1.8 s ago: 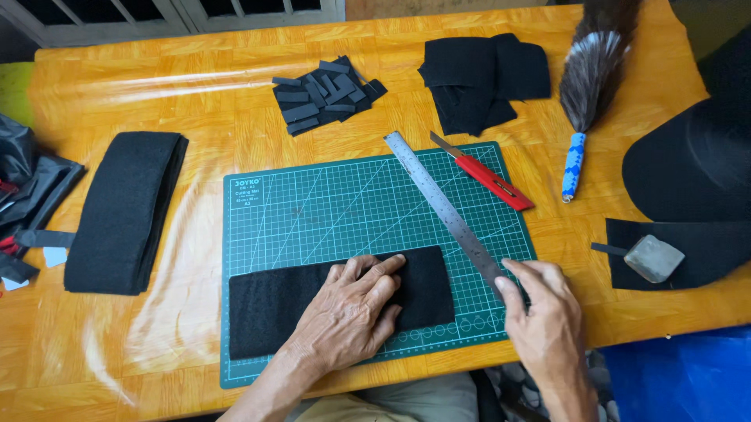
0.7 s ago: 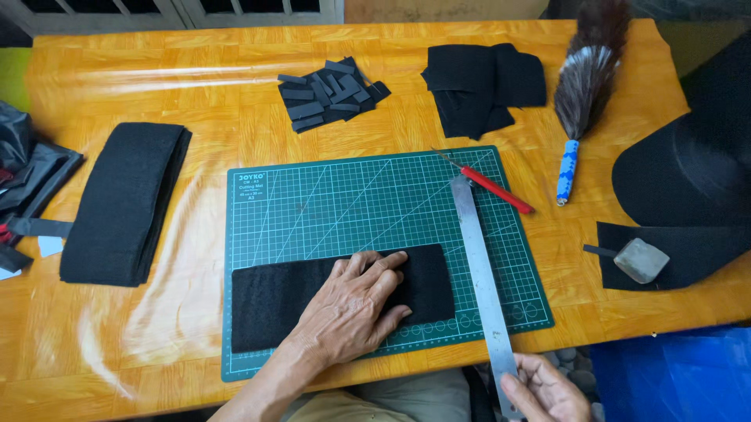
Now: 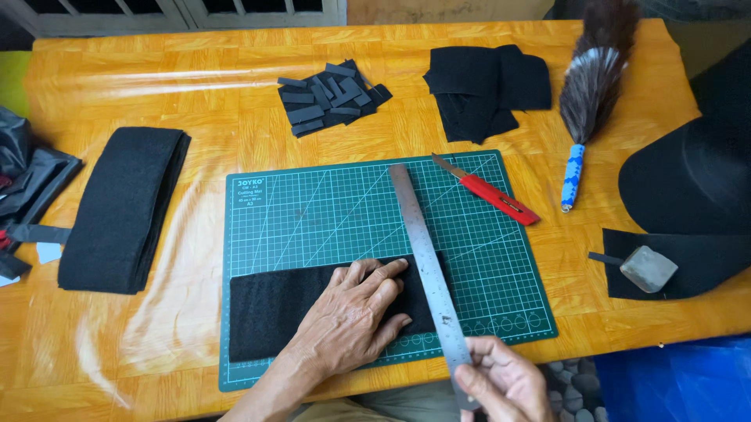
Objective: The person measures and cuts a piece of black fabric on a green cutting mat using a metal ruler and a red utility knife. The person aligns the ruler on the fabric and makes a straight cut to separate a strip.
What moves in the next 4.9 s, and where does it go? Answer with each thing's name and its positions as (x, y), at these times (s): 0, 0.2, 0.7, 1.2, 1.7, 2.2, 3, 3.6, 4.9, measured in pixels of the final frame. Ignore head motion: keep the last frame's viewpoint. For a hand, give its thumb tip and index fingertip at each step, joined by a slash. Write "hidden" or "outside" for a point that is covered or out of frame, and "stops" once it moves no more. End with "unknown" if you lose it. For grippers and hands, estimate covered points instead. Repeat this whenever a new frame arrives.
metal ruler: (433, 287) (412, 292) (407, 286) stops
red utility knife: (488, 192) (488, 192) (488, 192) (488, 188) (537, 271) (557, 279) stops
left hand: (407, 320)/(393, 298) (407, 318)/(391, 293) (410, 314)/(402, 271) (416, 321)/(402, 274) (414, 319)/(405, 270) (418, 321)/(409, 268) (419, 326)/(406, 272) (419, 335)/(426, 275) (410, 327)/(403, 264)
right hand: (456, 367)/(449, 354) (429, 380)/(435, 339) (430, 332)/(434, 299) (483, 217)/(493, 210) (559, 300)/(557, 290) (427, 296)/(421, 270) (406, 313)/(425, 273) (401, 321)/(423, 276) (406, 321)/(422, 273)

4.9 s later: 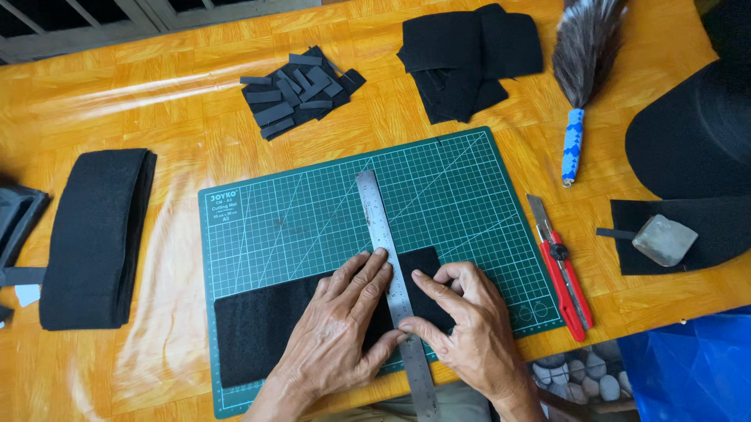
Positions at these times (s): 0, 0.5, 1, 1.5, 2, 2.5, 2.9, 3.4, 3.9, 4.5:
right hand: (400, 325)/(412, 272) (400, 324)/(413, 273) (400, 323)/(413, 274) (401, 323)/(412, 272) (448, 380)/(452, 350) (417, 408)/(425, 374) (414, 413)/(423, 374) (417, 410)/(425, 373) (419, 412)/(426, 375) (445, 370)/(450, 341)

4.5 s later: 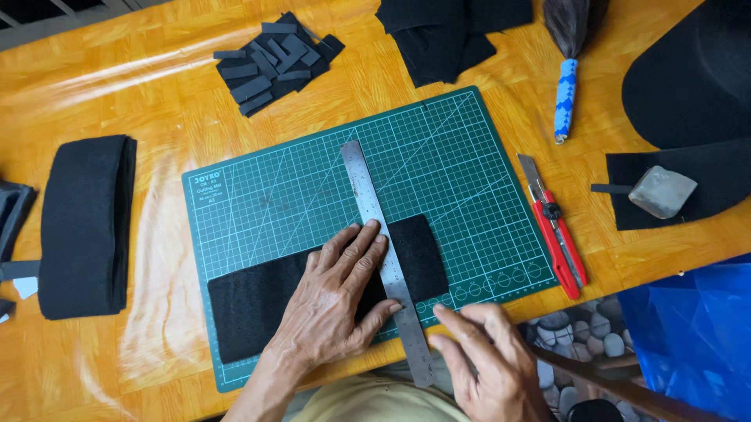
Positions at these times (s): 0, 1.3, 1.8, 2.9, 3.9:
right hand: (434, 336)/(438, 307) (393, 276)/(390, 237) (393, 275)/(390, 236) (405, 280)/(392, 237) (406, 294)/(394, 239)

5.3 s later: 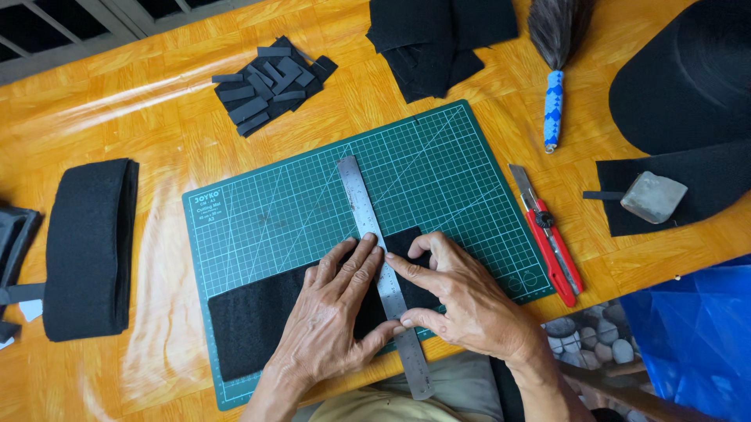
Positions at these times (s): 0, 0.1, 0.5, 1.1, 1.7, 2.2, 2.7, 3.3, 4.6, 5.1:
right hand: (403, 322)/(383, 256) (403, 323)/(384, 257) (417, 314)/(382, 260) (425, 374)/(388, 262) (427, 368)/(387, 261) (408, 351)/(386, 256) (407, 353)/(386, 258) (407, 354)/(385, 257) (410, 368)/(388, 259) (413, 379)/(427, 351)

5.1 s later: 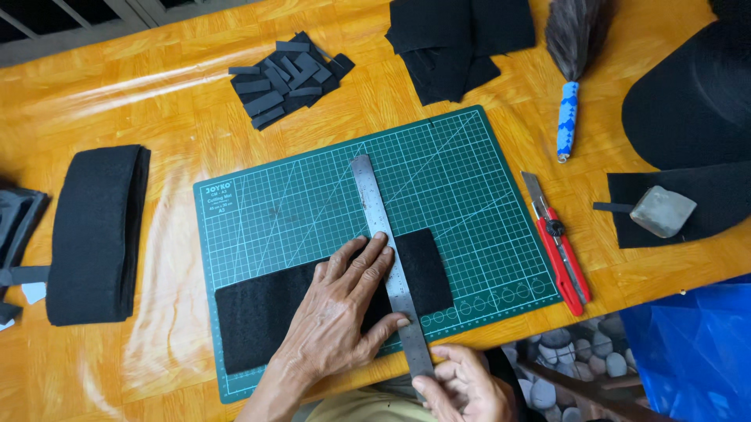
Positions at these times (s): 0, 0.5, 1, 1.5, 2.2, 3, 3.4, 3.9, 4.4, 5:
left hand: (406, 318)/(390, 250) (397, 308)/(376, 239) (400, 308)/(383, 246) (408, 314)/(388, 243) stops
right hand: (418, 379)/(433, 352) (395, 410)/(409, 362) (418, 291)/(408, 254) (420, 287)/(405, 256) (406, 308)/(404, 255) (405, 308)/(404, 256) (406, 308)/(404, 255) (407, 308)/(405, 255) (408, 313)/(405, 253) (450, 402)/(416, 271)

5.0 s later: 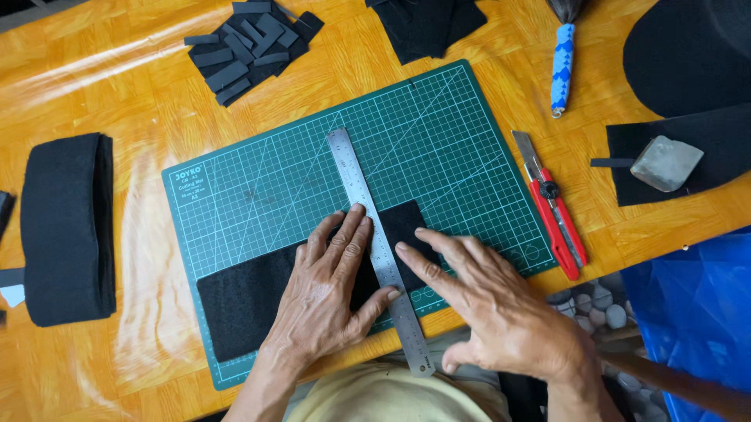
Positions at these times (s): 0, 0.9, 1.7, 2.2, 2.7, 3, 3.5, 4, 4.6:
right hand: (445, 375)/(401, 248) (404, 391)/(428, 354) (403, 380)/(414, 338) (404, 381)/(414, 338) (406, 376)/(416, 339) (405, 381)/(414, 341) (407, 381)/(417, 349) stops

